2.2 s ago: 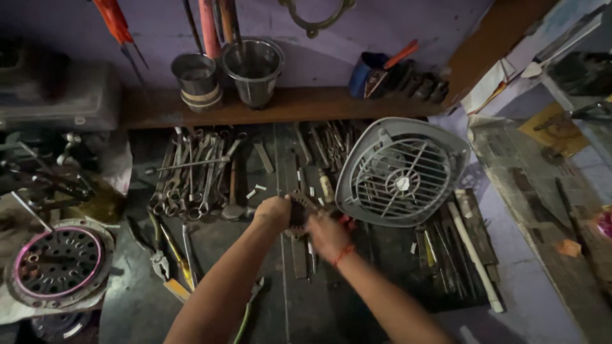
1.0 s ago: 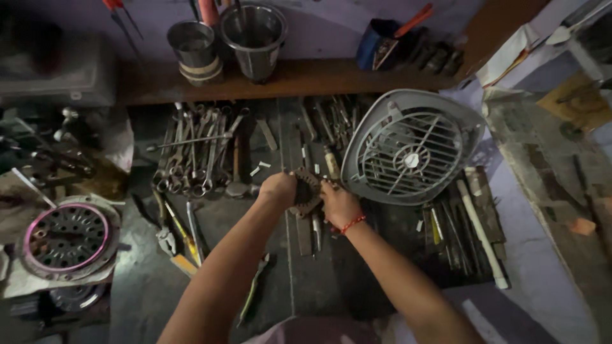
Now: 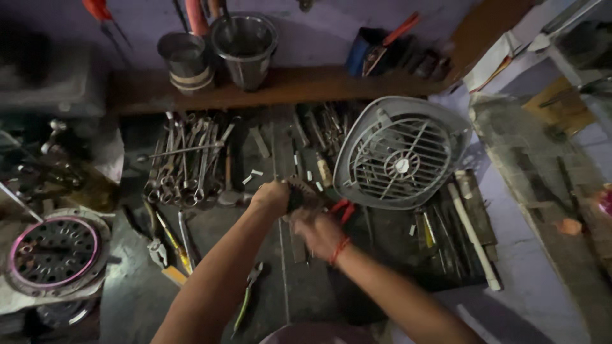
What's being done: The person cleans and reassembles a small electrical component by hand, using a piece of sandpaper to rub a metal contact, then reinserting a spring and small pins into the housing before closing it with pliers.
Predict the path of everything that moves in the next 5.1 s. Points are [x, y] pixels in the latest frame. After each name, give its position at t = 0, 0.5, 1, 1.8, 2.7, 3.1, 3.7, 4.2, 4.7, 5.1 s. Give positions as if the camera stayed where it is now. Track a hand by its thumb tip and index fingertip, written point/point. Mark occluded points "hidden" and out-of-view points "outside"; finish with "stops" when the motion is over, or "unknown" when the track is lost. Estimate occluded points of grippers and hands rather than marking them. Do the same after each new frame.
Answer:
piece of brown sandpaper: [311, 210] [307, 219] [345, 208] [334, 200] [327, 193] [330, 195] [313, 199] [311, 205] [309, 212] [307, 217]
left hand: [283, 197]/[283, 193] [283, 195]/[281, 191] [292, 214]/[296, 204] [296, 198]/[292, 183] [322, 198]/[313, 194] [316, 202]/[313, 199] [286, 195]/[285, 189] [293, 185]/[283, 193] stops
right hand: [303, 222]/[301, 214] [307, 233]/[301, 221] [360, 198]/[355, 197] [342, 205]/[342, 190] [327, 201]/[322, 190] [318, 199]/[321, 196] [306, 218]/[309, 209] [303, 229]/[302, 219] [304, 220]/[304, 208] [297, 232]/[297, 222]

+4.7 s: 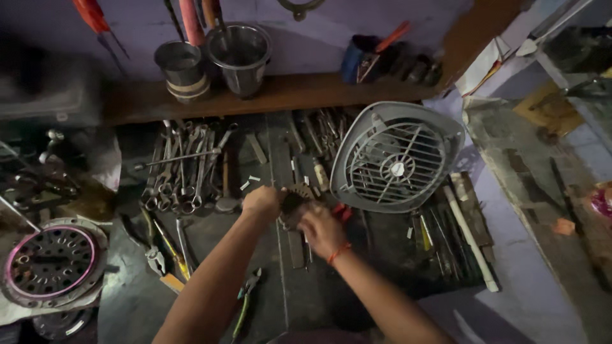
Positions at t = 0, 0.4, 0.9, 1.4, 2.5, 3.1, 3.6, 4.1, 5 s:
right hand: [298, 229]/[297, 217] [291, 242]/[291, 231] [281, 240]/[281, 228] [289, 232]/[289, 216] [288, 245]/[285, 219] [281, 230]/[290, 203] [287, 243]/[289, 212] [289, 248]/[291, 215] [298, 225]/[300, 217]

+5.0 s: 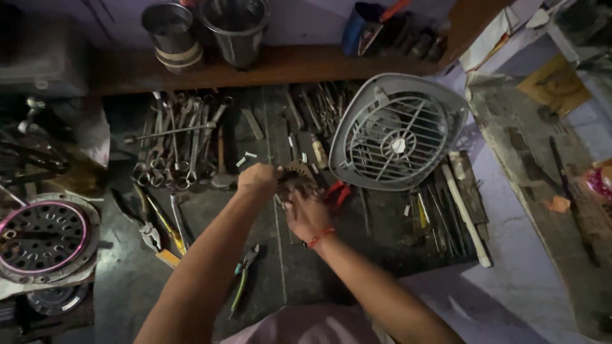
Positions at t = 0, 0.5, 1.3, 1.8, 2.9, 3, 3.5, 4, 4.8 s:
rusty slotted motor stator core: [295, 180] [292, 185] [293, 186] [293, 184] [296, 183] [296, 185] [282, 183] [272, 189] [278, 182]
piece of brown sandpaper: hidden [314, 182] [313, 191] [331, 198] [287, 201] [291, 200] hidden hidden hidden
long flat metal file: [284, 148] [284, 148] [284, 148] [284, 148] [284, 148] [284, 148] [284, 148] [283, 164] [297, 126]
left hand: [283, 169]/[275, 179] [281, 174]/[274, 182] [280, 171]/[272, 182] [289, 185]/[276, 181] [304, 172]/[293, 170] [305, 173]/[295, 169] [279, 178]/[272, 176] [261, 179]/[256, 178] [279, 183]/[270, 181]
right hand: [295, 202]/[297, 194] [308, 197]/[302, 187] [310, 198]/[306, 192] [346, 194]/[342, 190] [281, 223]/[275, 207] [287, 224]/[277, 204] [303, 206]/[305, 186] [281, 218]/[299, 198] [297, 118]/[295, 122]

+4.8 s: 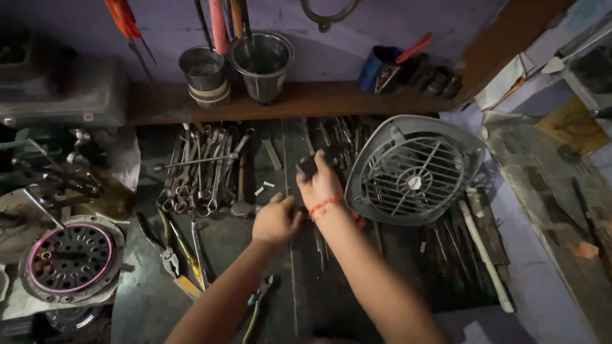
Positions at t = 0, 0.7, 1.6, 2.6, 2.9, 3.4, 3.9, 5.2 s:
rusty slotted motor stator core: [298, 214] [320, 208] [314, 209] [310, 215] [310, 220] [311, 217] stops
piece of brown sandpaper: hidden [331, 213] hidden hidden hidden hidden hidden [310, 228]
long flat metal file: [318, 160] [291, 149] stops
left hand: [299, 214]/[291, 212] [320, 204]/[307, 201] [314, 199]/[310, 196] [323, 204]/[314, 201] [322, 205]/[313, 202] [322, 206]/[311, 201] [319, 204]/[310, 199] [318, 200]/[308, 197]
right hand: [320, 153]/[317, 157] [325, 223]/[327, 210] [306, 235]/[310, 221] [297, 234]/[299, 234] [304, 252]/[297, 232] [315, 243]/[305, 221] [301, 237]/[296, 223] [306, 247]/[295, 220]

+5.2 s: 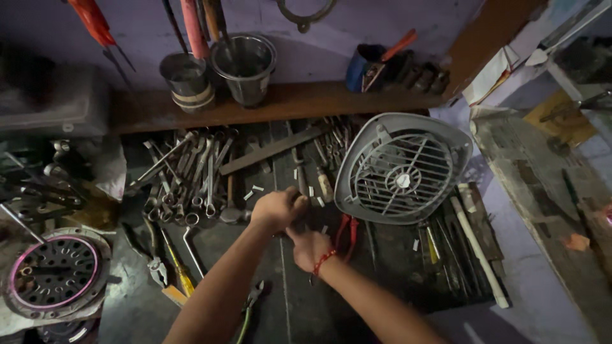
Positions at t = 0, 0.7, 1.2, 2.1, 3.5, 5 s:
left hand: [304, 199]/[295, 196] [307, 202]/[297, 199] [308, 200]/[299, 194] [330, 202]/[313, 197] [317, 187]/[315, 184] [316, 189]/[314, 186]
right hand: [295, 246]/[283, 219] [291, 235]/[282, 216] [291, 233]/[292, 230] [296, 241]/[301, 244] [299, 225]/[300, 219] [294, 234]/[294, 219]

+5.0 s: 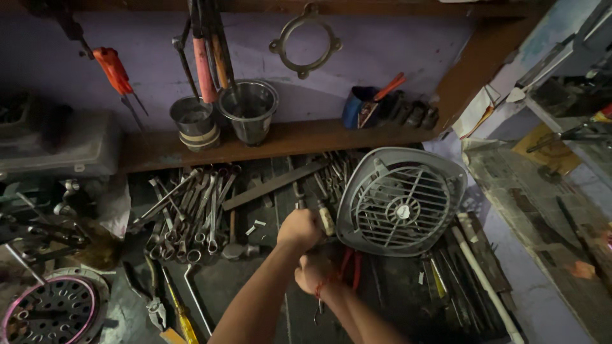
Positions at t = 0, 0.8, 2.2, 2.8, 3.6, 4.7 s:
piece of brown sandpaper: hidden hidden [329, 249] [316, 262] [322, 256] [317, 264]
left hand: [318, 227]/[316, 224] [319, 225]/[317, 225] [326, 229]/[317, 235] stops
right hand: [298, 274]/[297, 259] [302, 272]/[301, 260] [316, 267]/[309, 252] [313, 286]/[308, 263] [309, 273]/[306, 253] [311, 287]/[307, 265]

